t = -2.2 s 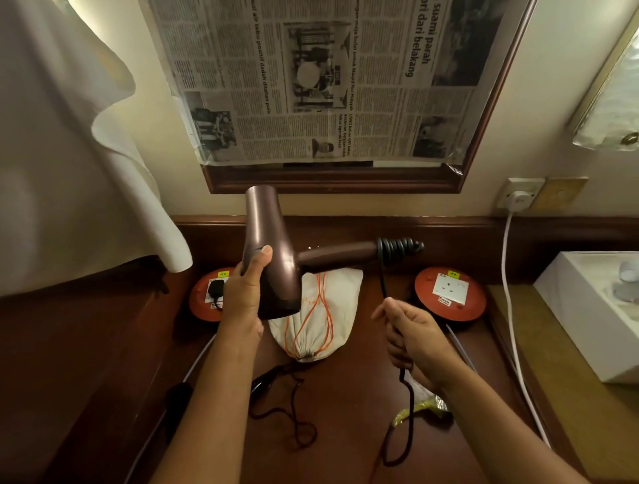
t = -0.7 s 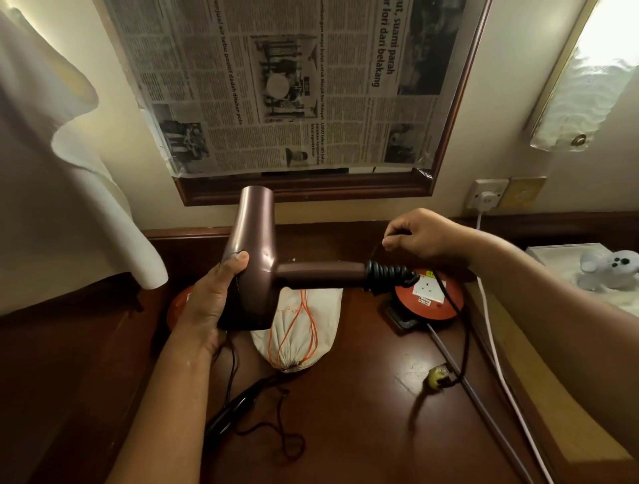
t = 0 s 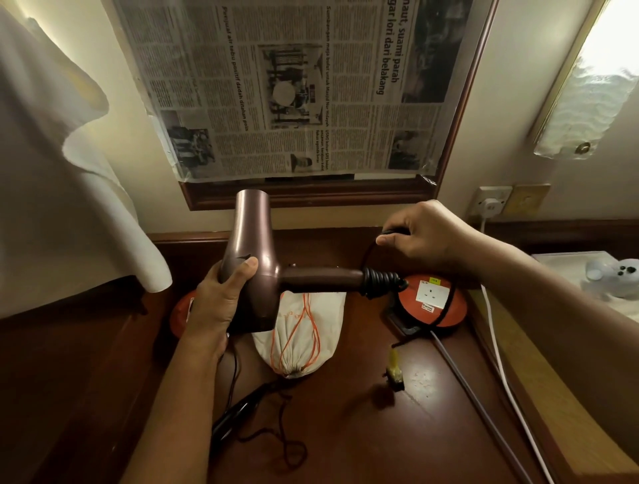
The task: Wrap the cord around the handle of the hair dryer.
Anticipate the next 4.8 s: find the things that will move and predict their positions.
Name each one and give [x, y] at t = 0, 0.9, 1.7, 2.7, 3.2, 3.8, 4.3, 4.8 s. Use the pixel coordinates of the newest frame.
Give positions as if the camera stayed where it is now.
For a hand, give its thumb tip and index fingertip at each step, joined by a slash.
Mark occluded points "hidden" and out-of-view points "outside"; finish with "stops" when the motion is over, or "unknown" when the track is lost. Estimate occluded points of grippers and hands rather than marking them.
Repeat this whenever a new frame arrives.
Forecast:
bronze hair dryer with cord: [262, 276] [255, 263] [260, 265] [259, 286] [273, 292] [279, 281] [269, 268] [273, 266]
left hand: [257, 261]/[246, 254] [248, 250]/[235, 254] [250, 254]/[247, 255] [252, 268]/[253, 264] [269, 275]/[268, 270] [269, 266]/[257, 260] [259, 257]/[243, 256] [259, 251]/[250, 255]
right hand: [375, 236]/[381, 243] [360, 302]/[348, 309] [364, 317]/[347, 335] [394, 292]/[394, 301] [381, 250]/[380, 249] [383, 249]/[382, 250] [381, 289]/[364, 276] [379, 303]/[360, 322]

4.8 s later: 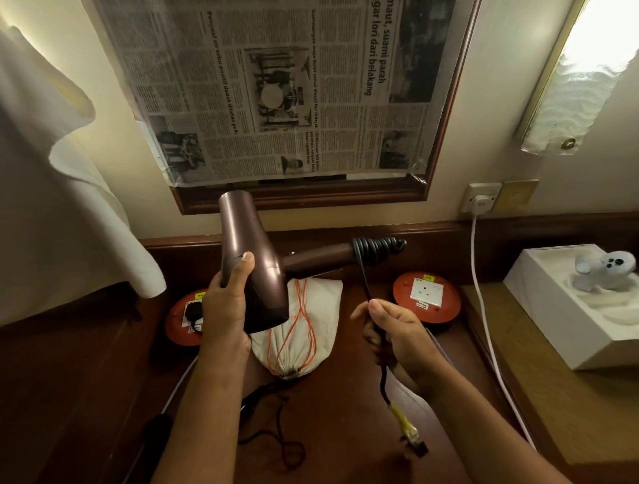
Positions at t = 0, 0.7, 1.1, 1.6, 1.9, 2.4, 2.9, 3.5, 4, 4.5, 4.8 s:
bronze hair dryer with cord: [265, 268] [262, 264] [261, 264] [272, 283] [276, 285] [288, 287] [277, 280] [268, 273] [262, 270] [265, 271] [260, 269]
left hand: [251, 254]/[242, 258] [248, 253]/[245, 255] [247, 253]/[248, 253] [266, 267]/[270, 271] [272, 270]/[265, 264] [281, 270]/[267, 267] [266, 265]/[247, 263] [256, 260]/[240, 263] [250, 257]/[243, 260] [253, 258]/[252, 261] [247, 257]/[256, 259]
right hand: [370, 302]/[352, 322] [361, 316]/[343, 327] [360, 319]/[348, 347] [379, 304]/[384, 316] [376, 269]/[372, 273] [372, 266]/[378, 270] [374, 287]/[369, 292] [364, 306]/[350, 313] [358, 323]/[341, 334] [353, 330]/[336, 348] [351, 333]/[340, 371]

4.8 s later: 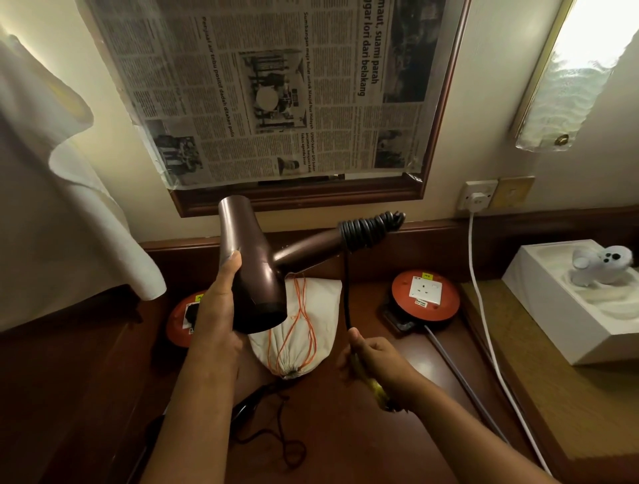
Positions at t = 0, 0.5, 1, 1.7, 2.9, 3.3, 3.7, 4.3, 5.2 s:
bronze hair dryer with cord: [257, 268] [265, 279] [284, 292] [270, 284] [277, 288] [285, 293] [297, 301] [316, 340] [347, 402]
left hand: [244, 257]/[253, 258] [256, 266]/[265, 265] [283, 271]/[275, 269] [260, 266]/[243, 269] [264, 269]/[269, 280] [281, 270]/[285, 283] [293, 282]/[283, 276] [317, 326]/[301, 321] [353, 390]/[339, 386]
right hand: [348, 330]/[339, 368] [373, 308]/[376, 325] [386, 248]/[386, 248] [367, 274]/[364, 280] [346, 320]/[346, 325] [378, 296]/[373, 290] [379, 273]/[377, 256] [385, 302]/[388, 280] [379, 367]/[385, 361]

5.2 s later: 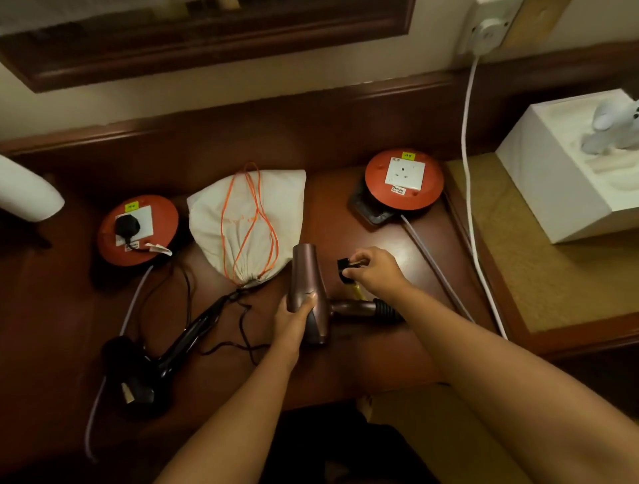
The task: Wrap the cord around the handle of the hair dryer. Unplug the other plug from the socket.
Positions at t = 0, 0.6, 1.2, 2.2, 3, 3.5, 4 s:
bronze hair dryer with cord: [313, 304] [324, 290] [327, 285] [331, 288] [327, 289] [327, 289] hidden
left hand: [317, 296]/[304, 291] [330, 276]/[315, 276] [329, 273]/[307, 266] [327, 288]/[305, 268] [245, 286]/[240, 270] [152, 260]/[151, 247] [117, 242]/[111, 230]
right hand: [345, 271]/[352, 264] [346, 261]/[342, 247] [350, 278]/[355, 253] [367, 297]/[364, 274] [292, 268]/[294, 240] [189, 239]/[197, 216] [146, 227]/[155, 212]

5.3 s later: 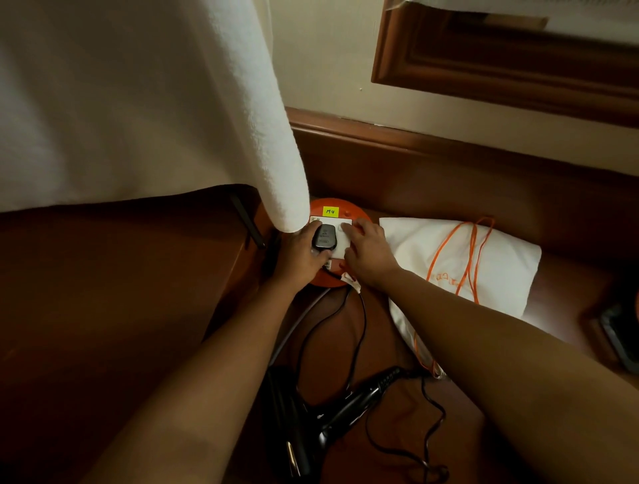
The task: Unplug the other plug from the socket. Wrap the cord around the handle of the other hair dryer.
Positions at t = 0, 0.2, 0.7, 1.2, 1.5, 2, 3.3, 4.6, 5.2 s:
black hair dryer with cord: [308, 429] [308, 429] [308, 429] [308, 429] [308, 429] [308, 429] [287, 432] hidden hidden
left hand: [331, 250]/[318, 220] [329, 250]/[317, 220] [313, 259]/[308, 221] [314, 258]/[309, 222] [314, 259]/[308, 223] [314, 258]/[307, 222] [361, 445]/[353, 400] unknown
right hand: [349, 245]/[346, 222] [349, 246]/[345, 222] [316, 241]/[329, 225] [311, 246]/[330, 221] [309, 246]/[329, 222] [315, 242]/[330, 227] [461, 368]/[459, 346] unknown

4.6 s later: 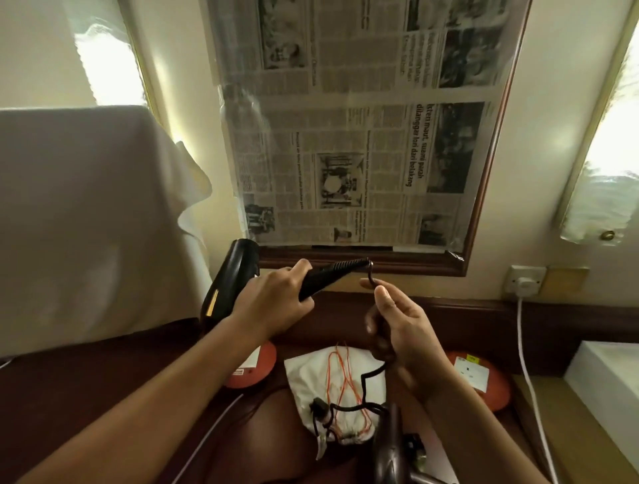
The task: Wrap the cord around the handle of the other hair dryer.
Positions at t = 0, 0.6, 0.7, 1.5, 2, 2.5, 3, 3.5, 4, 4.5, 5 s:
black hair dryer with cord: [233, 289] [210, 263] [207, 257] [227, 264] [236, 259] [231, 264] [218, 272] [196, 274] [195, 285] [195, 301] [195, 305]
left hand: [312, 289]/[311, 264] [289, 269]/[286, 247] [286, 267]/[284, 243] [290, 285]/[291, 258] [309, 277]/[311, 258] [313, 294]/[316, 272] [299, 286]/[308, 262] [284, 275]/[285, 253] [275, 297]/[282, 278] [291, 337]/[278, 324] [301, 326]/[276, 315]
right hand: [378, 289]/[358, 285] [333, 287]/[337, 273] [342, 284]/[336, 281] [324, 295]/[311, 285] [337, 295]/[319, 302] [351, 269]/[345, 273] [349, 257]/[345, 261] [329, 289]/[322, 253] [306, 311]/[297, 332] [318, 318]/[315, 322] [324, 297]/[317, 302]

